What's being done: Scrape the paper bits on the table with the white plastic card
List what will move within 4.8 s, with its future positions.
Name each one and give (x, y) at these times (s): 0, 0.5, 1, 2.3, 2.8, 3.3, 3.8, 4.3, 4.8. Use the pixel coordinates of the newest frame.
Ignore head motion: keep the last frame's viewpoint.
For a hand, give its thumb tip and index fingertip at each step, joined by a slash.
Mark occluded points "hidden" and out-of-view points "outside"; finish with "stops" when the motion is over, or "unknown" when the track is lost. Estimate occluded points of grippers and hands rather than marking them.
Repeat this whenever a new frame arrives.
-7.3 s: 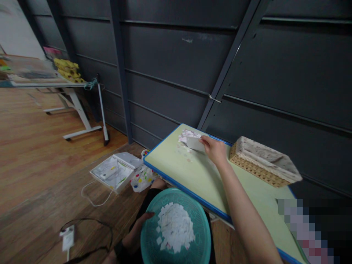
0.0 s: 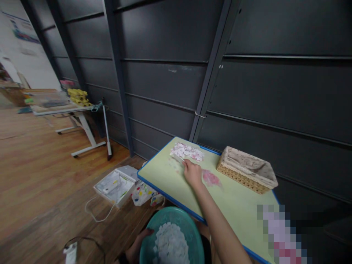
white plastic card: (180, 160) (174, 157) (181, 165) (205, 168) (214, 171) (263, 193) (221, 172) (205, 156) (199, 155)
teal plastic basin with paper bits: hidden hidden hidden (169, 238) (166, 230) (167, 233) (167, 232) (168, 229) (168, 234)
right hand: (185, 164)/(183, 162) (180, 159)/(178, 158) (187, 173)/(185, 168) (208, 174)/(209, 170) (227, 176)/(225, 175) (277, 200)/(279, 201) (233, 173)/(232, 172) (208, 157)/(208, 156) (205, 157)/(206, 156)

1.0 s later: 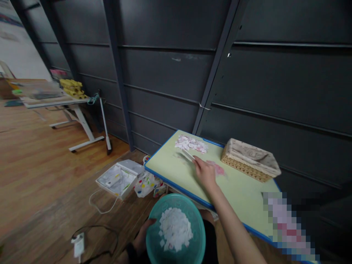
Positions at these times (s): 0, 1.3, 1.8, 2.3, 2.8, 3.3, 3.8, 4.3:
white plastic card: (188, 156) (211, 158) (220, 161) (266, 180) (227, 162) (211, 147) (205, 146) hidden
teal plastic basin with paper bits: hidden (177, 223) (173, 216) (174, 219) (174, 218) (175, 216) (176, 220) (177, 220)
right hand: (194, 164)/(191, 159) (215, 164)/(214, 161) (234, 165)/(231, 165) (280, 186)/(282, 186) (239, 162)/(237, 162) (214, 148)/(213, 147) (212, 148)/(212, 147) unknown

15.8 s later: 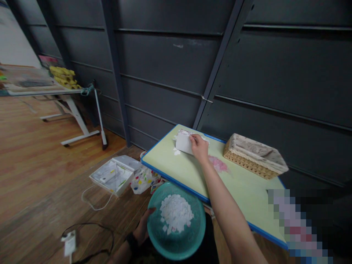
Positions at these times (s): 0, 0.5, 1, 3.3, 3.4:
white plastic card: (184, 143) (188, 145) (190, 147) (197, 162) (197, 161)
teal plastic basin with paper bits: (176, 221) (176, 221) (176, 221) (168, 217) (168, 218)
loose white and pink paper bits: (178, 140) (181, 138) (183, 138) (188, 140) (188, 140)
left hand: (157, 208)/(163, 206) (157, 208)/(162, 206) (157, 208)/(162, 205) (147, 203)/(151, 197) (147, 203)/(151, 199)
right hand: (192, 137)/(190, 137) (195, 137)/(193, 137) (199, 138)/(196, 139) (202, 151)/(201, 151) (202, 151)/(201, 151)

